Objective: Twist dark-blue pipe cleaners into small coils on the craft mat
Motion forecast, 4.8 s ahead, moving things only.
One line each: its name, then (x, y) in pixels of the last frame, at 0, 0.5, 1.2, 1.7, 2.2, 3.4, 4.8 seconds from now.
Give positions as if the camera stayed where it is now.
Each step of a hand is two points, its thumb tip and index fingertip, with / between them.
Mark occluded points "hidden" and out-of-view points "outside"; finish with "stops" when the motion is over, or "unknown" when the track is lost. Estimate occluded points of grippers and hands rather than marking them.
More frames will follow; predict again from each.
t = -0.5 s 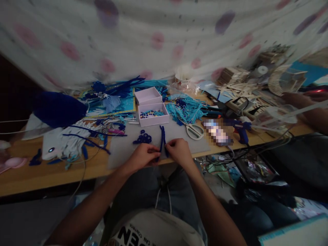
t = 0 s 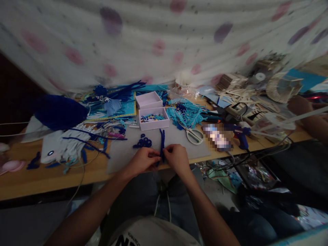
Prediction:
white-handled scissors: (191, 133) (188, 132) (190, 137) (207, 133) (200, 156) (204, 190) (173, 151)
dark-blue pipe cleaner: (161, 143) (160, 145) (140, 132) (149, 134) (137, 137) (135, 177) (154, 150)
left hand: (162, 159)/(162, 157) (162, 159)/(159, 156) (154, 149)/(150, 148) (161, 152)/(156, 150) (182, 154)/(181, 148) (183, 170)/(188, 172) (165, 154)/(164, 149)
right hand: (165, 149)/(164, 152) (184, 138)/(184, 138) (197, 140)/(195, 136) (209, 139)/(201, 129) (206, 169)/(192, 141) (196, 204)/(203, 169) (176, 158)/(174, 151)

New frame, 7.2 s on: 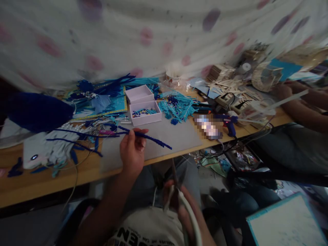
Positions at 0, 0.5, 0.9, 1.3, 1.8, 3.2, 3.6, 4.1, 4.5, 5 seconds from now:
white-handled scissors: (192, 197) (171, 176) (171, 176) (171, 173) (171, 183) (178, 136) stops
dark-blue pipe cleaner: (146, 136) (149, 145) (151, 147) (149, 148) (147, 148) (152, 137) (145, 138) (144, 153) (146, 153) (143, 149)
dark-blue pipe cleaner: (143, 135) (146, 142) (147, 145) (146, 147) (145, 148) (155, 139) (148, 141) (146, 154) (148, 154) (144, 148)
left hand: (135, 129)/(140, 131) (139, 136)/(144, 139) (139, 139)/(144, 141) (142, 140)/(146, 144) (139, 143)/(142, 145) (154, 131)/(155, 130) (146, 126)/(149, 130) (138, 140)/(142, 144) (129, 146)/(135, 144) (129, 144)/(133, 141)

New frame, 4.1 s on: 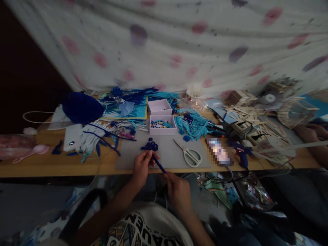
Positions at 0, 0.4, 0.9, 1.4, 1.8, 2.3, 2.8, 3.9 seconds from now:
white-handled scissors: (189, 154) (189, 154) (189, 154) (189, 154) (189, 154) (189, 154) (184, 153) (193, 176)
dark-blue pipe cleaner: (159, 165) (160, 164) (157, 159) (154, 158) stops
dark-blue pipe cleaner: (160, 166) (161, 164) (158, 159) (155, 157) stops
small dark-blue coil: hidden hidden (150, 140) (150, 140) (151, 139) (151, 140) (150, 140) (190, 155)
cluster of dark-blue coils: (147, 147) (147, 147) (147, 150) (138, 150) stops
left hand: (154, 151)/(155, 155) (146, 154)/(149, 152) (143, 150)/(147, 148) (134, 146)/(141, 144) (147, 140)/(154, 141) (148, 142)/(153, 141) (149, 142)/(149, 141) (193, 153)/(188, 151)
right hand: (163, 175)/(160, 182) (172, 170)/(168, 169) (169, 157)/(164, 152) (157, 146)/(154, 144) (169, 143)/(165, 141) (166, 150)/(164, 147) (190, 158)/(186, 150) (178, 180)/(189, 165)

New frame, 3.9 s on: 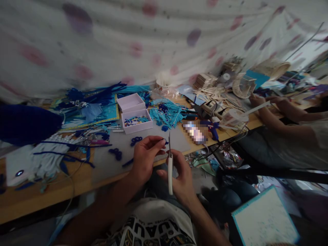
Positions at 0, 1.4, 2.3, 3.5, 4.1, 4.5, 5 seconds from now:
white-handled scissors: (170, 163) (186, 184) (170, 138) stops
small dark-blue coil: (166, 143) (181, 164) (143, 153) (129, 140) stops
left hand: (167, 141)/(163, 140) (185, 164)/(182, 163) (142, 152)/(146, 149) (97, 158)/(101, 153) (124, 149)/(121, 144) (64, 141)/(67, 137) (83, 135)/(81, 133)
right hand: (159, 170)/(167, 153) (178, 182)/(177, 175) (172, 138)/(175, 139) (144, 137)/(142, 137) (139, 137)/(140, 134) (142, 140)/(148, 138) (146, 142)/(149, 140)

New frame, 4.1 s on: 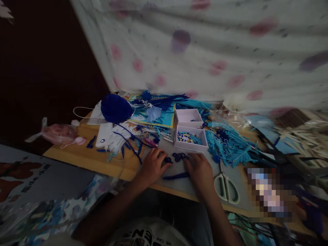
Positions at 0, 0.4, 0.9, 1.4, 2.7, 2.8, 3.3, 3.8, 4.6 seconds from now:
dark-blue pipe cleaner: (128, 143) (128, 143) (128, 143) (128, 143) (128, 143) (128, 143) (123, 146) (184, 162) (202, 191)
left hand: (169, 163)/(167, 156) (131, 132)/(133, 130) (142, 132)/(141, 129) (137, 124)/(140, 123) (133, 160)/(135, 161) (141, 165)/(139, 167) (128, 164)/(129, 167) (163, 193)/(162, 201) (201, 196)/(196, 203)
right hand: (187, 159)/(188, 154) (193, 166)/(195, 164) (195, 170)/(196, 168) (195, 172)/(195, 169) (194, 172)/(193, 169) (193, 172)/(193, 169) (193, 172)/(193, 170) (195, 173)/(187, 167) (207, 213)/(209, 199)

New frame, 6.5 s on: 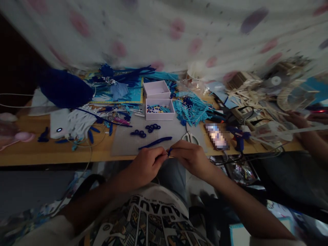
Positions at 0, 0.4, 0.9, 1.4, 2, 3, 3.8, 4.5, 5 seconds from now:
dark-blue pipe cleaner: (169, 152) (168, 146) (168, 143) (165, 144) (167, 144) (163, 142) (166, 142) (171, 146) (169, 148)
left hand: (167, 155)/(168, 162) (164, 150)/(165, 155) (163, 147)/(167, 143) (164, 143)/(162, 149) (165, 144)/(165, 149) (166, 140)/(163, 143) (167, 145)/(165, 146) (168, 144)/(165, 146) (166, 150)/(165, 151)
right hand: (174, 154)/(166, 159) (168, 150)/(165, 148) (169, 148)/(165, 147) (166, 148)/(164, 147) (169, 149)/(168, 145) (164, 146)/(158, 141) (169, 143)/(167, 148) (173, 142)/(169, 139) (168, 153)/(164, 151)

